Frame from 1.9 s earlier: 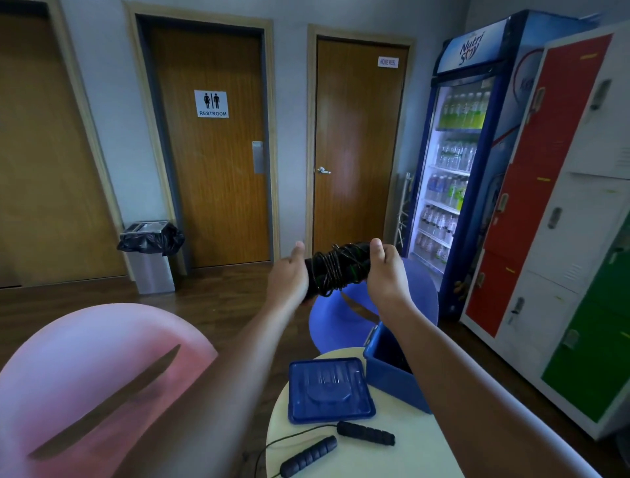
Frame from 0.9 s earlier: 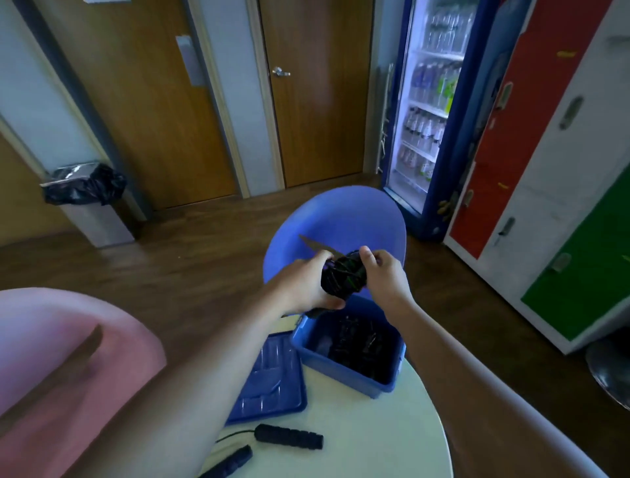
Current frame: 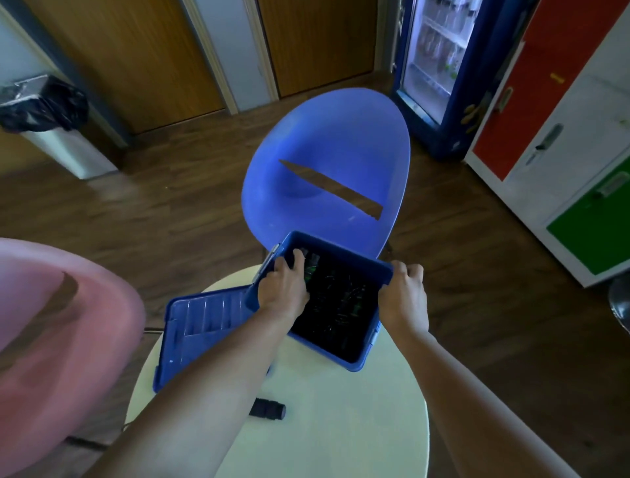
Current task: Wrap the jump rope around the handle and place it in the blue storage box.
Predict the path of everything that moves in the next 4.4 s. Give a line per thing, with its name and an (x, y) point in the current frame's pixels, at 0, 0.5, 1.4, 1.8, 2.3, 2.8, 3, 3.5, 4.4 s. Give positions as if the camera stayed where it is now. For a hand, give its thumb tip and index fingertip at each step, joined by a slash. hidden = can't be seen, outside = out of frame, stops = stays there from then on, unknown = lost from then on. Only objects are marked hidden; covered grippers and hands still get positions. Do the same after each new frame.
black jump rope: (267, 409) (267, 409) (267, 409) (267, 409) (231, 398) (120, 339) (68, 338) outside outside
left hand: (303, 290)/(291, 250) (295, 290)/(294, 247) (210, 307)/(209, 288) (162, 425)/(164, 402) (150, 454)/(169, 420) outside outside unknown
right hand: (394, 288)/(391, 268) (394, 284)/(390, 270) (241, 307)/(244, 308) (212, 397)/(217, 381) (252, 423)/(246, 398) (36, 389)/(34, 367) outside unknown

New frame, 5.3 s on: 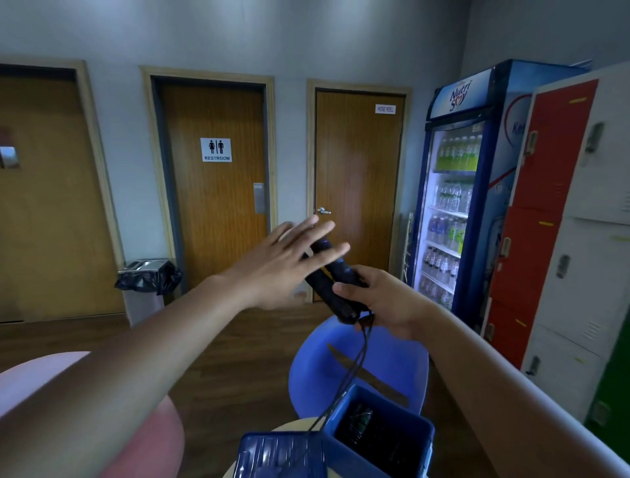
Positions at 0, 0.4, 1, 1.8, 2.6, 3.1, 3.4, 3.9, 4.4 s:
black jump rope: (333, 281) (320, 263) (282, 202) (303, 222) (310, 175) (347, 243) (325, 188) (347, 238) (324, 210)
left hand: (304, 285)/(342, 237) (300, 260)/(319, 240) (301, 220)/(297, 221) (319, 223)/(295, 221) (316, 196)/(298, 176) (315, 222)/(329, 239) (313, 176)/(311, 190) (321, 201)/(329, 235) (323, 211)/(316, 205)
right hand: (332, 285)/(330, 284) (338, 289)/(336, 277) (354, 241)/(347, 246) (357, 280)/(361, 288) (351, 262)/(346, 271) (383, 235)/(374, 239) (348, 249)/(340, 262) (379, 233)/(366, 250) (356, 245)/(356, 267)

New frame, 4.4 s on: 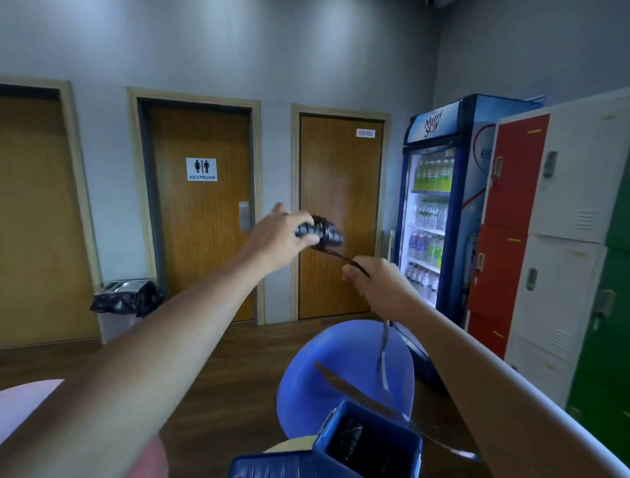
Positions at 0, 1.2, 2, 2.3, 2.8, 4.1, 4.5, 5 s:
black jump rope: (317, 233) (342, 231) (345, 285) (332, 279) (297, 265) (294, 278) (286, 283) (281, 279)
left hand: (317, 235)/(310, 228) (321, 210)/(334, 233) (328, 282)/(327, 248) (303, 268)/(312, 245) (317, 286)/(301, 236) (301, 271)/(301, 255) (301, 268)/(290, 262) (288, 258)/(283, 247)
right hand: (348, 265)/(348, 285) (362, 256)/(360, 276) (342, 243)/(353, 260) (336, 244)/(333, 258) (315, 252)/(306, 253) (317, 249)/(313, 253) (305, 239)/(318, 244) (301, 243)/(289, 249)

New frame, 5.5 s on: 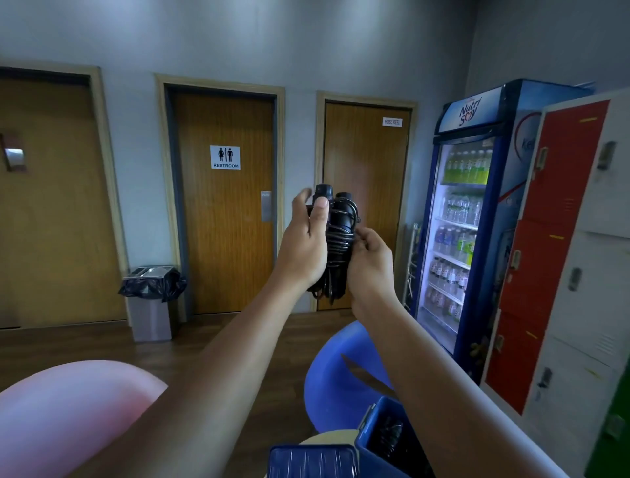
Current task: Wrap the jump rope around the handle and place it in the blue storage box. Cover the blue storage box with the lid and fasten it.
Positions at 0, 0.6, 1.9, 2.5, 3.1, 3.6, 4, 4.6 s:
black jump rope: (336, 242) (322, 251) (370, 292) (401, 325) (419, 406) (429, 457) (432, 467) (432, 467)
blue storage box lid: (313, 463) (313, 463) (313, 463) (313, 463) (313, 463) (313, 463) (313, 463) outside
blue storage box: (392, 442) (392, 442) (392, 442) (392, 442) (392, 442) (392, 442) (392, 442) (414, 447)
left hand: (320, 199)/(319, 190) (306, 206)/(325, 223) (349, 251)/(345, 269) (374, 306)/(381, 339) (432, 418)/(417, 403) (455, 466)/(417, 455) (435, 455)/(408, 439) (303, 475)/(289, 464)
right hand: (361, 236)/(342, 227) (340, 229)/(330, 239) (399, 259)/(385, 274) (441, 306)/(431, 316) (444, 376)/(440, 383) (466, 451)/(464, 441) (462, 452)/(463, 443) (387, 475)/(390, 452)

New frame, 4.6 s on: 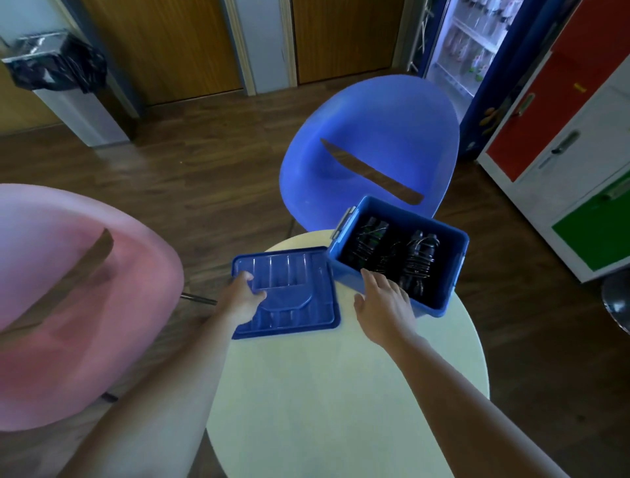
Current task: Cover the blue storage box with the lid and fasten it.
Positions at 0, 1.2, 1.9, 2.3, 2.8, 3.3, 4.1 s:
blue storage box lid: (285, 293) (277, 245) (378, 248) (394, 266) (391, 266) stops
blue storage box: (398, 256) (388, 268) (429, 304) stops
left hand: (264, 289)/(250, 277) (267, 243)/(260, 236) (446, 250)/(437, 235) (373, 238)/(362, 223) (355, 235)/(342, 220) (357, 237)/(338, 240) (342, 249)/(340, 250)
right hand: (360, 291)/(366, 264) (368, 308)/(364, 283) (470, 246)/(440, 244) (457, 286)/(459, 274) (459, 286)/(460, 280) (453, 287)/(450, 288) (445, 280)/(452, 280)

